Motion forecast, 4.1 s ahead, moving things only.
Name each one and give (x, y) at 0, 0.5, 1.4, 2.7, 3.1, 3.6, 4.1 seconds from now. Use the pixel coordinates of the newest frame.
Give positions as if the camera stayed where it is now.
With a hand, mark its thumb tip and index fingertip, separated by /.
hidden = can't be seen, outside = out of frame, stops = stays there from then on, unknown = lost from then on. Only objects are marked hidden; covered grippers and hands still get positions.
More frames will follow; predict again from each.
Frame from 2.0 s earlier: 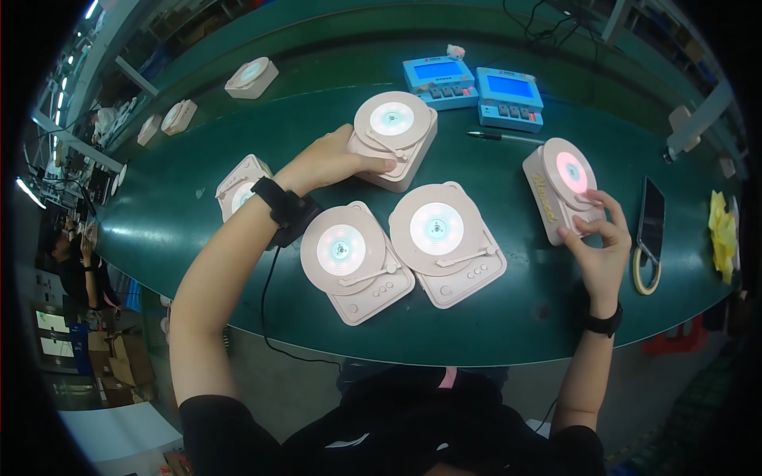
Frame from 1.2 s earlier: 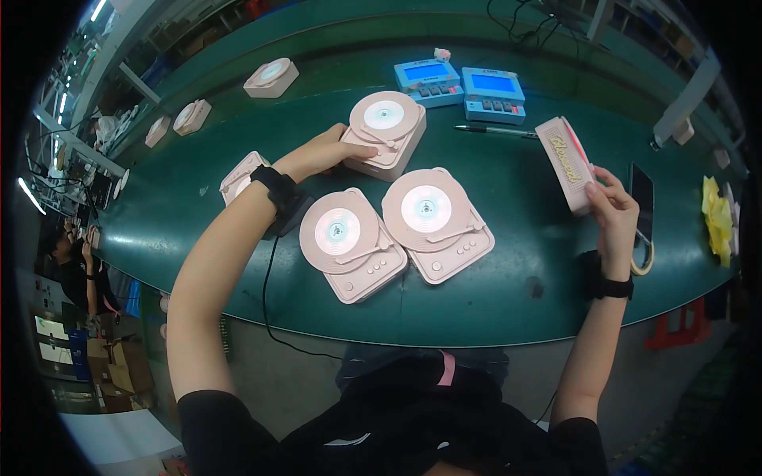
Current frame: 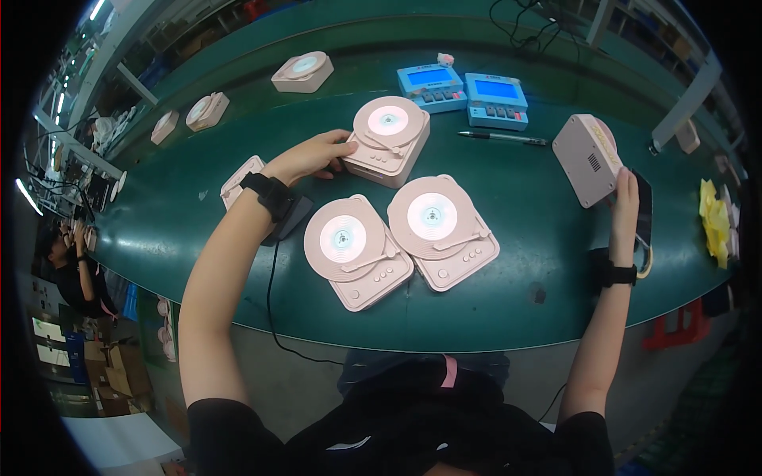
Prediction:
pink record-player speaker: (588, 159) (590, 159) (589, 159) (589, 159) (588, 160) (610, 152) (601, 153)
pink record-player speaker: (388, 140) (388, 140) (387, 140) (385, 140) (389, 129) (551, 159) (556, 170)
pink record-player speaker: (302, 71) (302, 71) (302, 71) (302, 71) (302, 71) (302, 71) (462, 53)
left hand: (360, 142)/(354, 138) (361, 142)/(354, 118) (360, 142)/(354, 112) (359, 131)/(357, 119) (388, 99)/(375, 89) (576, 122)/(550, 98) (463, 46)/(460, 19)
right hand: (618, 168)/(612, 164) (599, 175)/(614, 163) (598, 177)/(614, 163) (597, 176)/(612, 163) (591, 177)/(613, 162) (546, 209)/(594, 155) (545, 219)/(579, 165)

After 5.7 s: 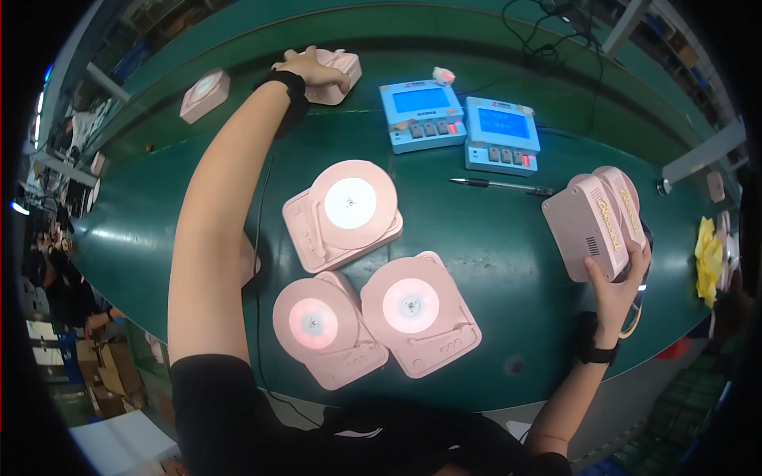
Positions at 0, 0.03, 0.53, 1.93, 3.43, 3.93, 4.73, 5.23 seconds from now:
pink record-player speaker: (586, 228) (586, 228) (594, 223) (625, 112) (660, 142) stops
pink record-player speaker: (419, 313) (419, 313) (419, 313) (419, 313) (465, 283) stops
pink record-player speaker: (330, 75) (328, 75) (267, 152) (264, 159) stops
pink record-player speaker: (205, 95) (205, 95) (205, 95) (205, 95) (301, 68) (239, 58) (175, 217) (176, 217)
left hand: (331, 91)/(304, 62) (326, 90)/(302, 60) (274, 219)/(267, 158) (300, 211)/(245, 201) (271, 89)/(276, 40) (217, 84)/(211, 36) (157, 238)/(162, 227) (159, 239)/(162, 228)
right hand: (588, 263)/(622, 233) (588, 261)/(622, 232) (604, 249)/(634, 234) (634, 139)/(640, 112) (448, 347)/(481, 263) (478, 336)/(506, 252) (478, 313)/(508, 242) (480, 315)/(509, 243)

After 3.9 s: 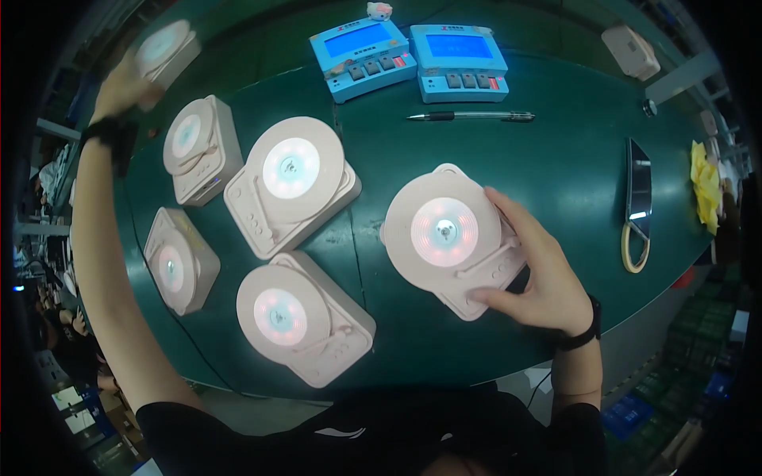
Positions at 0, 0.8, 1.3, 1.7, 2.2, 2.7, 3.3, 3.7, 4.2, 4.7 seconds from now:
pink record-player speaker: (182, 261) (182, 261) (182, 261) (182, 261) (182, 261) (182, 261) (202, 281) (213, 298) (212, 300) (216, 291)
pink record-player speaker: (164, 57) (139, 237) (140, 237) (143, 238) (141, 241) (139, 245) (136, 253) stops
left hand: (149, 90)/(136, 46) (128, 265)/(131, 252) stops
right hand: (476, 297)/(490, 191) (470, 269)/(490, 179) (473, 272)/(492, 180) (474, 270)/(492, 179) (474, 269)/(494, 181) (471, 269)/(494, 178) (462, 316)/(467, 201) (463, 311)/(470, 201) (467, 315)/(479, 194) (467, 316)/(477, 194)

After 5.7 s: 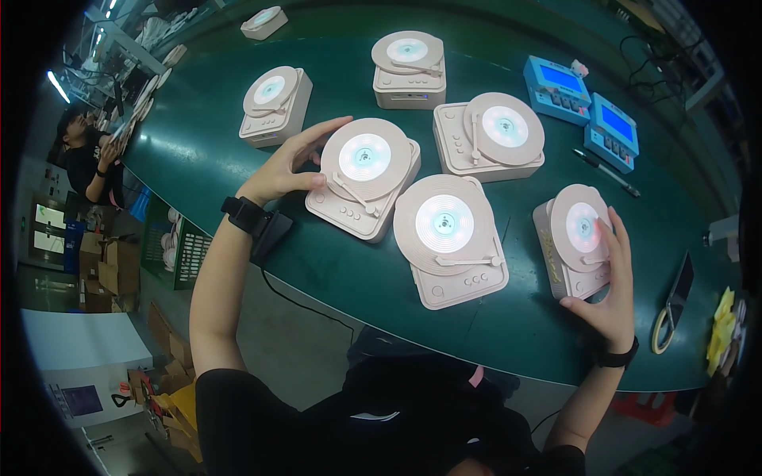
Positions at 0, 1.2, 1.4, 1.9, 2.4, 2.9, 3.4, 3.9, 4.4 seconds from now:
pink record-player speaker: hidden (574, 242) (573, 241) (573, 240) (573, 241) (574, 240) (575, 240) (585, 229) (671, 255)
left hand: (325, 186)/(346, 120) (352, 218)/(327, 118) (348, 218)/(327, 117) (338, 210)/(325, 122) (339, 210)/(319, 142) (313, 198)/(314, 179) (302, 192)/(307, 178) (309, 193)/(312, 178) (323, 195)/(323, 181)

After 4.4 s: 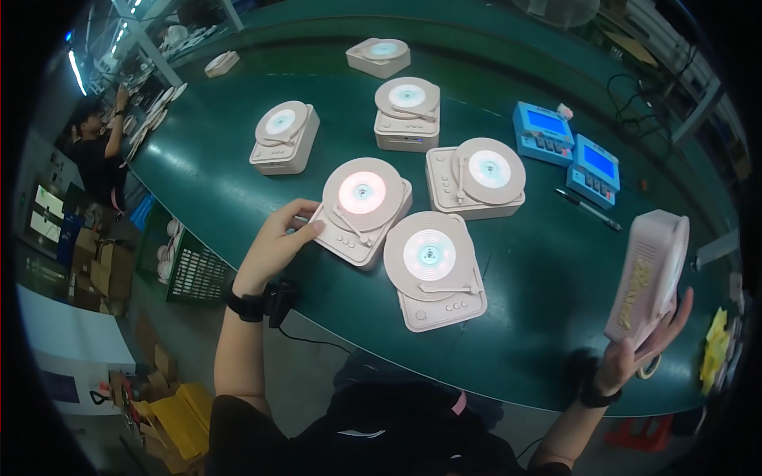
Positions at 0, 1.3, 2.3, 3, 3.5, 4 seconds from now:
pink record-player speaker: (649, 280) (457, 355) (281, 303) (248, 287) (228, 246) (174, 153)
left hand: (322, 224)/(323, 212) (331, 224)/(331, 212) (266, 346)/(214, 259) (287, 324)/(199, 214) (245, 271)/(183, 215) (189, 172)/(152, 162)
right hand: (641, 349)/(679, 289) (482, 395)/(564, 377) (343, 362)/(288, 303) (322, 345)/(269, 234) (359, 273)/(349, 165) (365, 263)/(370, 163)

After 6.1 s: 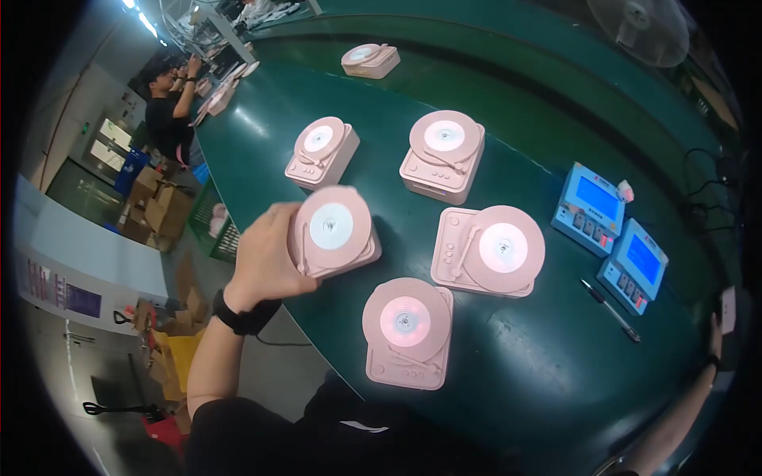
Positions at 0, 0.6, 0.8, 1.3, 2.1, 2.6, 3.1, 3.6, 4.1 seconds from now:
pink record-player speaker: (407, 333) (407, 333) (407, 333) (407, 333) (453, 383) (486, 427) stops
pink record-player speaker: (488, 250) (488, 250) (488, 250) (488, 250) (488, 250) (488, 250) (578, 324) (578, 330) (571, 331)
pink record-player speaker: (335, 233) (353, 254) stops
pink record-player speaker: (370, 61) (370, 61) (392, 65) (398, 53) (294, 245) (370, 299) (369, 295) (368, 291) (366, 288)
left hand: (316, 270)/(308, 205) (335, 82)/(316, 71) (399, 79)/(376, 63) (398, 59)/(385, 35) (269, 277)/(297, 228) (333, 317)/(353, 225) (327, 304)/(343, 213) (329, 305)/(350, 223) (334, 311)/(359, 230)

